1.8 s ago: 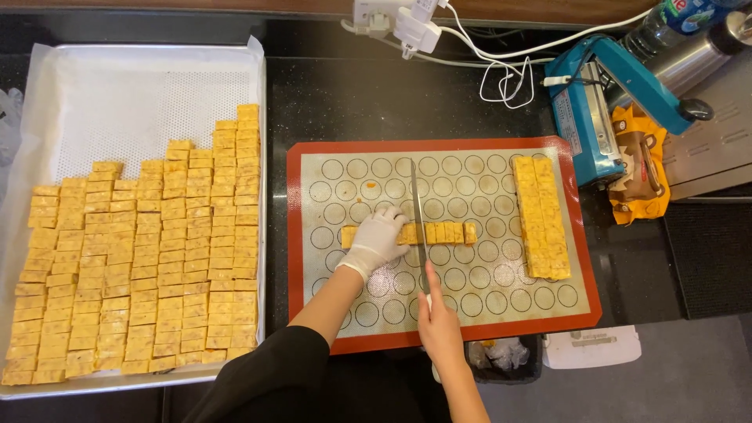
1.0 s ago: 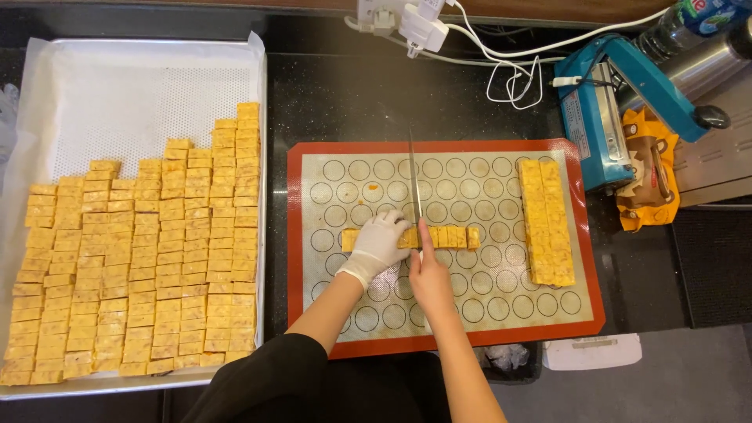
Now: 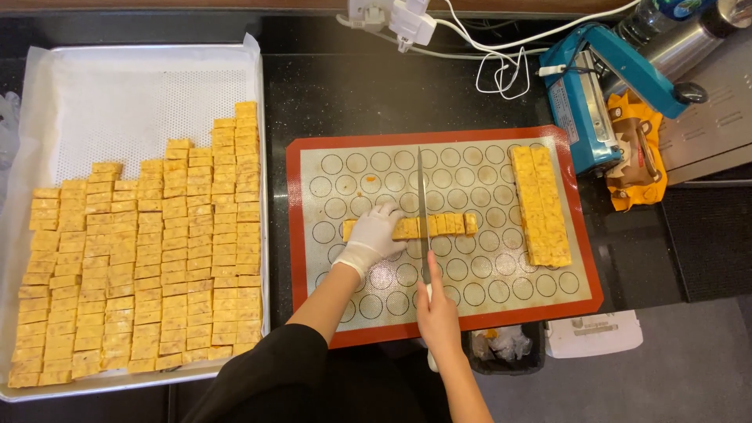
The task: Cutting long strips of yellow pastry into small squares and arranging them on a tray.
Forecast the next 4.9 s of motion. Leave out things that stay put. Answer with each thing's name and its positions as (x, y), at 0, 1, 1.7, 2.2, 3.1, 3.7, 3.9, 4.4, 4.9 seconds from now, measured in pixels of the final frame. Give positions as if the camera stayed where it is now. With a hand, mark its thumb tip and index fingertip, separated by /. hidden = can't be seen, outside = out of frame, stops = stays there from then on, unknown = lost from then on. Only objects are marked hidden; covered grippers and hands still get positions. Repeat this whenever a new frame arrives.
large knife with white handle: (425, 247) (416, 252) (416, 250) (415, 251) (418, 246) (417, 236) (409, 242) stops
left hand: (406, 246)/(403, 215) (428, 163)/(422, 134) (424, 176)/(423, 155) (424, 178)/(426, 155) (428, 176)/(428, 152) (430, 158)/(428, 132) (418, 162)/(415, 138) stops
right hand: (421, 284)/(431, 250) (411, 280)/(432, 255) (413, 281)/(414, 310) (416, 282)/(415, 312) (423, 279)/(417, 310) (421, 269)/(414, 299) (414, 272)/(408, 303) stops

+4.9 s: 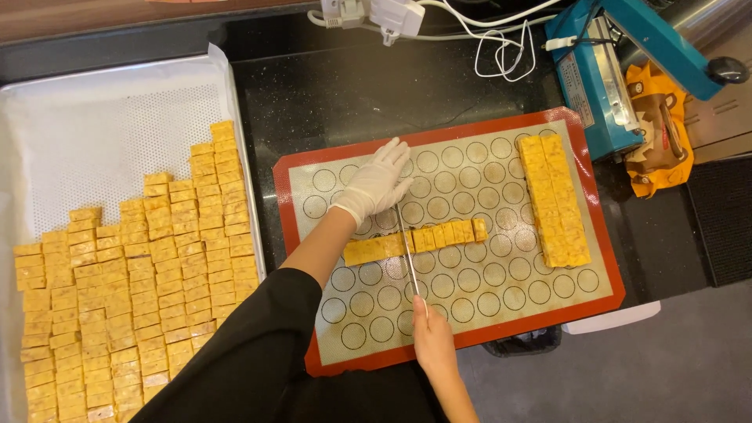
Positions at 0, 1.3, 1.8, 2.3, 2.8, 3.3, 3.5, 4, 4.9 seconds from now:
left hand: (413, 179)/(410, 148) (410, 176)/(407, 145) (402, 242)/(392, 209) (405, 259)/(391, 233) (375, 250)/(369, 213) (344, 210)/(339, 179) (345, 207)/(339, 177) (348, 204)/(343, 174) (403, 187)/(401, 154)

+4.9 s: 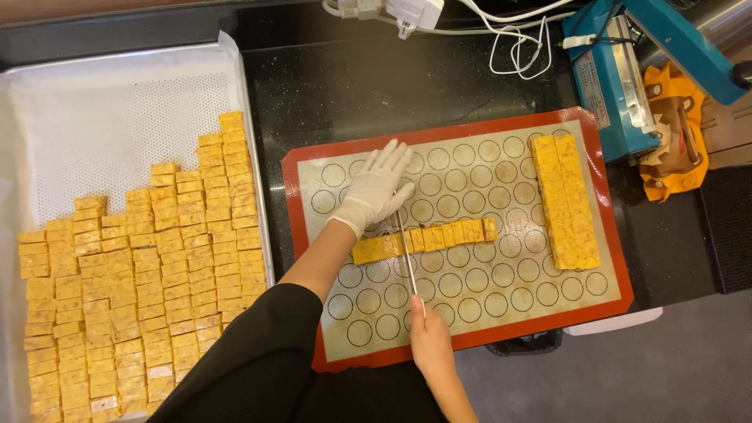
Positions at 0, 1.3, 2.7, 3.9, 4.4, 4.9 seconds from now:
left hand: (415, 184)/(412, 150) (398, 264)/(394, 239) unknown
right hand: (416, 299)/(416, 330) (415, 305)/(417, 338) (404, 301)/(397, 332) (404, 300)/(402, 332) (403, 293)/(404, 327) (406, 284)/(394, 315)

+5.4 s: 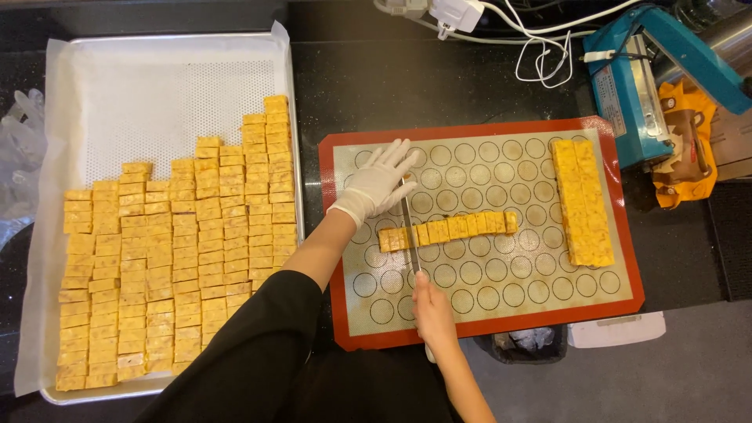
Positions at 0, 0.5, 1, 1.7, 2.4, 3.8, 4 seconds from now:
large knife with white handle: (414, 249) (415, 249) (415, 250) (415, 249) (413, 249) (418, 245) (443, 234)
right hand: (421, 273)/(413, 304) (421, 273)/(415, 304) (421, 273)/(414, 304) (421, 273)/(412, 304) (420, 273)/(411, 304) (429, 270)/(418, 300) (449, 261)/(435, 292)

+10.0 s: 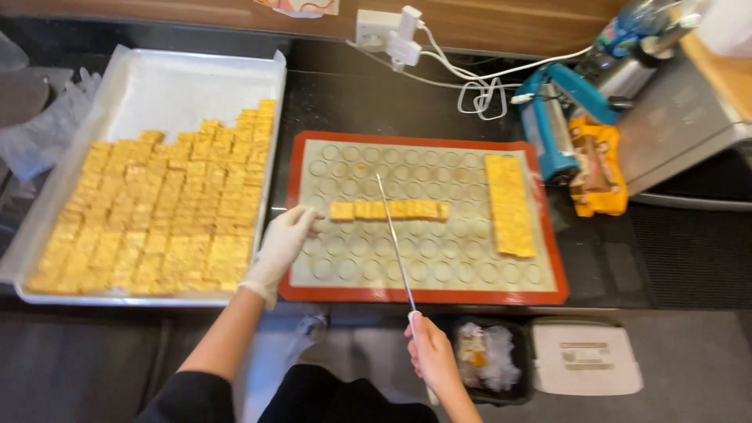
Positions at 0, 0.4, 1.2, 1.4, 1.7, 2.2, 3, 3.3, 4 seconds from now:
large knife with white handle: (404, 277) (349, 232) (342, 221) (342, 220) (344, 221) (344, 222) (343, 221) (343, 208) (339, 239)
left hand: (315, 213)/(325, 220) (329, 205)/(332, 198) (332, 233)/(337, 198) (335, 233)/(339, 205) (336, 232)/(337, 208) (337, 231)/(338, 207) (336, 230)/(339, 207) (336, 230)/(341, 206) (338, 224)/(341, 202)
right hand: (415, 313)/(406, 336) (349, 257)/(336, 279) (346, 241)/(333, 265) (346, 241)/(333, 265) (347, 240)/(335, 265) (347, 242)/(334, 266) (345, 239)/(333, 264) (344, 225)/(332, 251) (339, 258)/(326, 284)

